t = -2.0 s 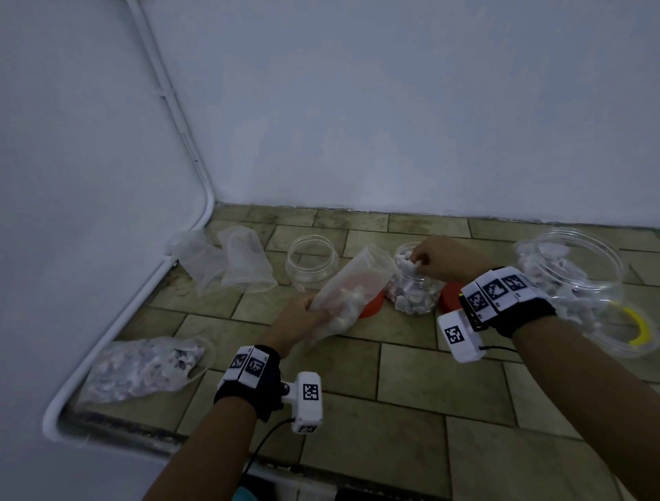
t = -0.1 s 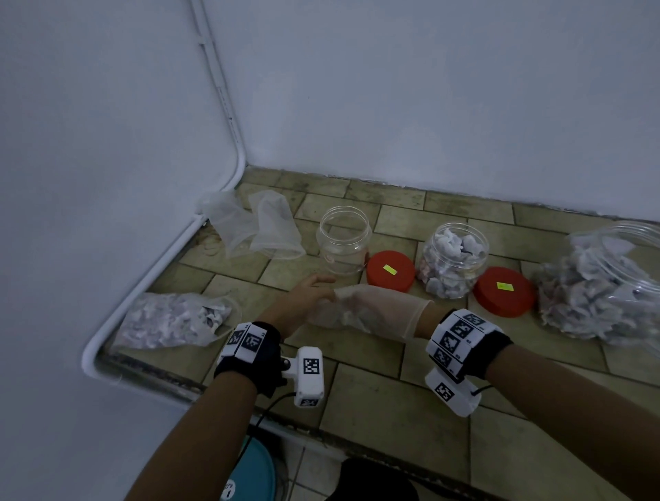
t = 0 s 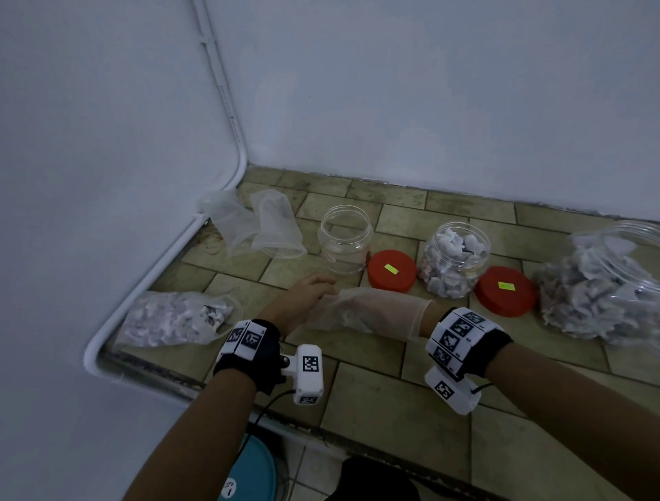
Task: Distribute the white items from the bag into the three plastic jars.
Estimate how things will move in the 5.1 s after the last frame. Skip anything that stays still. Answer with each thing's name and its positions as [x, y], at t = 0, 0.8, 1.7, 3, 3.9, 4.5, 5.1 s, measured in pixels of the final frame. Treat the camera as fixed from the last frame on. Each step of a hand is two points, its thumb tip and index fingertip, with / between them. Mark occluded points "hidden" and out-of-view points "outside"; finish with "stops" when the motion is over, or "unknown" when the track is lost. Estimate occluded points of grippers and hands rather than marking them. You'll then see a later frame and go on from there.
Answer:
translucent mesh bag: [366, 312] [343, 308] [348, 294] [335, 283] [225, 266] stops
long translucent mesh bag: [176, 318] [176, 318] [176, 318] [176, 318] [176, 318] [226, 322] [263, 324]
left hand: [336, 292]/[340, 282] [306, 295]/[306, 287] [347, 300]/[345, 283] [324, 286]/[319, 283] [221, 304]/[205, 284] [235, 287]/[236, 287] unknown
right hand: [449, 274]/[454, 271] [378, 303]/[373, 294] [452, 243]/[444, 233] [446, 239]/[458, 257] [319, 305]/[319, 304] [266, 323]/[253, 320] [297, 331]/[296, 319]

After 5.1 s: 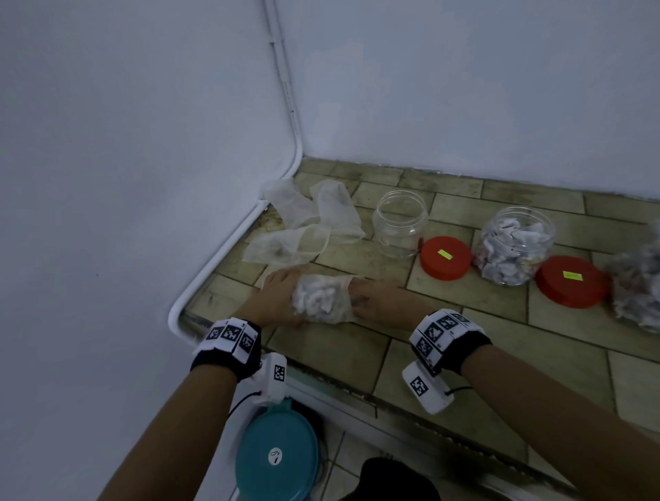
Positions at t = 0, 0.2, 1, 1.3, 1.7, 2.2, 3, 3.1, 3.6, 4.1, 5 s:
long translucent mesh bag: [321, 297] [324, 298] [365, 301] [371, 296] [364, 259] [360, 250] [366, 258] [368, 264] [376, 278] [382, 287] [382, 284]
handful of white packets: hidden hidden hidden hidden [401, 224] [399, 194] [396, 223] stops
right hand: [353, 306]/[351, 296] [337, 310]/[350, 310] [376, 314]/[364, 287] [395, 298]/[389, 288] [395, 239]/[381, 218] [405, 207]/[418, 201] [389, 225]/[378, 236] [399, 244]/[395, 258] [397, 265]/[443, 265] [375, 285]/[370, 268] [424, 248]/[436, 227]

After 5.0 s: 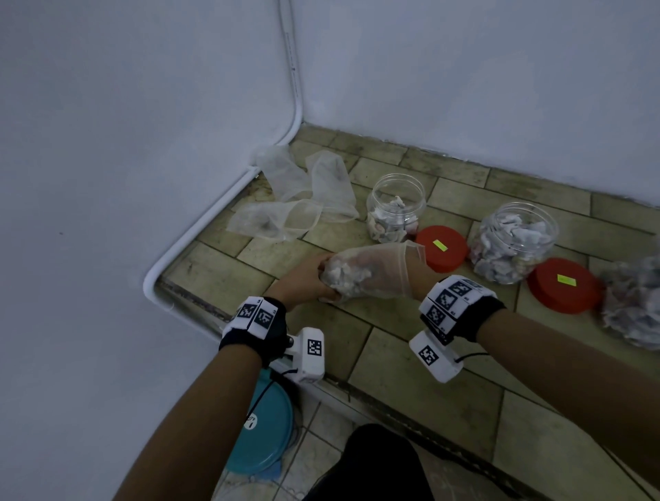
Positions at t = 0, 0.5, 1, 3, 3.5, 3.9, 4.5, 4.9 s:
long translucent mesh bag: [369, 272] [371, 260] [359, 247] [371, 266] [373, 271] [380, 274] [379, 281] [377, 280]
handful of white packets: hidden [366, 261] [393, 214] [394, 206] hidden hidden hidden hidden
left hand: [341, 296]/[343, 263] [360, 295]/[361, 245] [352, 267]/[348, 245] [343, 290]/[316, 242] [328, 285]/[324, 271] [330, 286]/[338, 268] [333, 292]/[334, 245] [335, 289]/[326, 241]
right hand: [419, 238]/[434, 217] [433, 196]/[409, 225] [387, 223]/[380, 212] unknown

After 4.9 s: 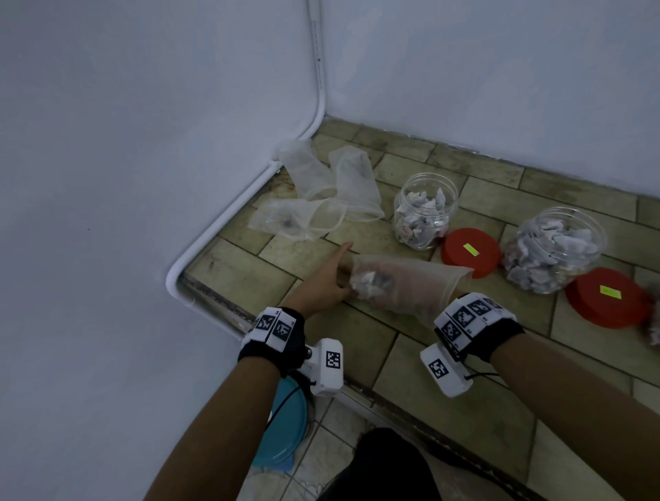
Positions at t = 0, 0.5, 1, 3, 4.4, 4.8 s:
long translucent mesh bag: [404, 285] [405, 284] [406, 283] [400, 274] [384, 244] [375, 238]
left hand: [359, 292]/[351, 242] [359, 295]/[352, 249] [353, 295]/[345, 250] [366, 297]/[374, 235] [338, 269]/[343, 265] [329, 263]/[333, 263]
right hand: [368, 297]/[358, 276] [394, 309]/[390, 293] [370, 294]/[367, 271] [484, 239]/[497, 229] [416, 189]/[412, 170] [453, 184]/[449, 187]

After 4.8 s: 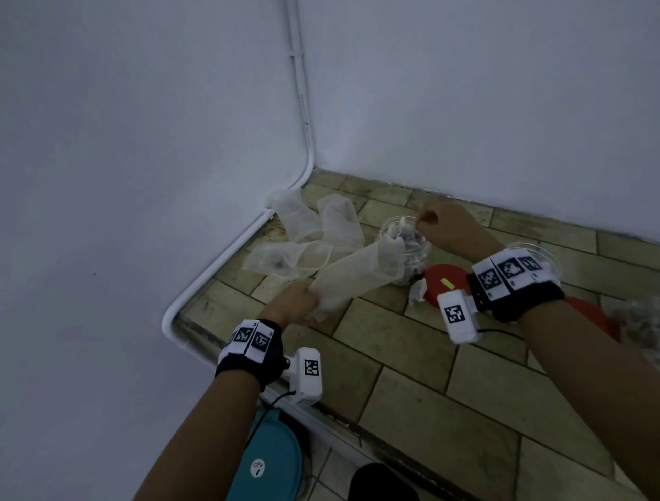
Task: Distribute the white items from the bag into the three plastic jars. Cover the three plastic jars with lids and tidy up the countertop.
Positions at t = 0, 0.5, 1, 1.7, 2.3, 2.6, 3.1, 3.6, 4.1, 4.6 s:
long translucent mesh bag: [357, 275] [354, 273] [356, 274] [304, 247] [296, 247] stops
small clear plastic jar: [405, 246] [405, 246] [405, 246] [405, 246] [401, 248] [409, 247] [400, 247] [410, 272] [425, 271] [434, 276]
red lid with narrow yellow label: [445, 284] [445, 284] [445, 284] [445, 284] [435, 281] [435, 293] [449, 294] [436, 261] [459, 257] [467, 273]
small white packet: [417, 292] [413, 297] [407, 226] hidden hidden hidden hidden hidden hidden hidden
left hand: [315, 299]/[319, 300] [314, 299]/[318, 297] [320, 296]/[322, 300] [284, 275]/[290, 256] [412, 283]/[381, 243] [421, 278]/[392, 235] [412, 276]/[392, 235] [419, 303]/[408, 251] [431, 300]/[415, 248] [435, 309]/[431, 247]
right hand: [421, 225]/[419, 228] [408, 295]/[416, 292] [413, 221]/[414, 227] [400, 244]/[398, 249] [420, 300]/[441, 275] [421, 314]/[434, 281] [429, 307]/[449, 270] [420, 278]/[425, 233] [454, 251]/[470, 278] [447, 241]/[456, 256]

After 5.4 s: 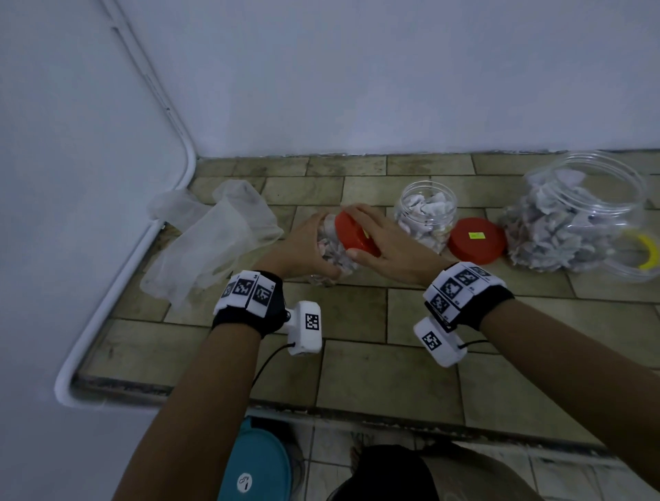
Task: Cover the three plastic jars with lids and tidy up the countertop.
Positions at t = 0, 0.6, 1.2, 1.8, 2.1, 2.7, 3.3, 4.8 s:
small clear plastic jar: [335, 246] [342, 248] [341, 256] [348, 223] [359, 182] [371, 150] [366, 154] [366, 154]
small clear plastic jar: [425, 216] [425, 216] [425, 216] [418, 226] [417, 221] [416, 219] [417, 222] [385, 233]
red lid with narrow yellow label: [357, 234] [365, 241] [356, 237] [343, 199] [356, 160] [367, 128] stops
red lid with wide yellow label: [476, 240] [476, 240] [476, 240] [476, 240] [476, 240] [476, 240] [459, 239] [405, 216]
left hand: [341, 278]/[336, 221] [353, 285]/[337, 222] [358, 285]/[338, 234] [369, 236]/[319, 191] [380, 195]/[347, 167] [383, 159]/[332, 128] [419, 250]/[410, 199] [398, 265]/[382, 214]
right hand: [347, 252]/[344, 207] [349, 239]/[354, 207] [341, 234]/[351, 212] [409, 207]/[409, 182] [410, 208]/[410, 183] [409, 209]/[412, 178] [452, 245]/[463, 222] [404, 216]/[412, 186]

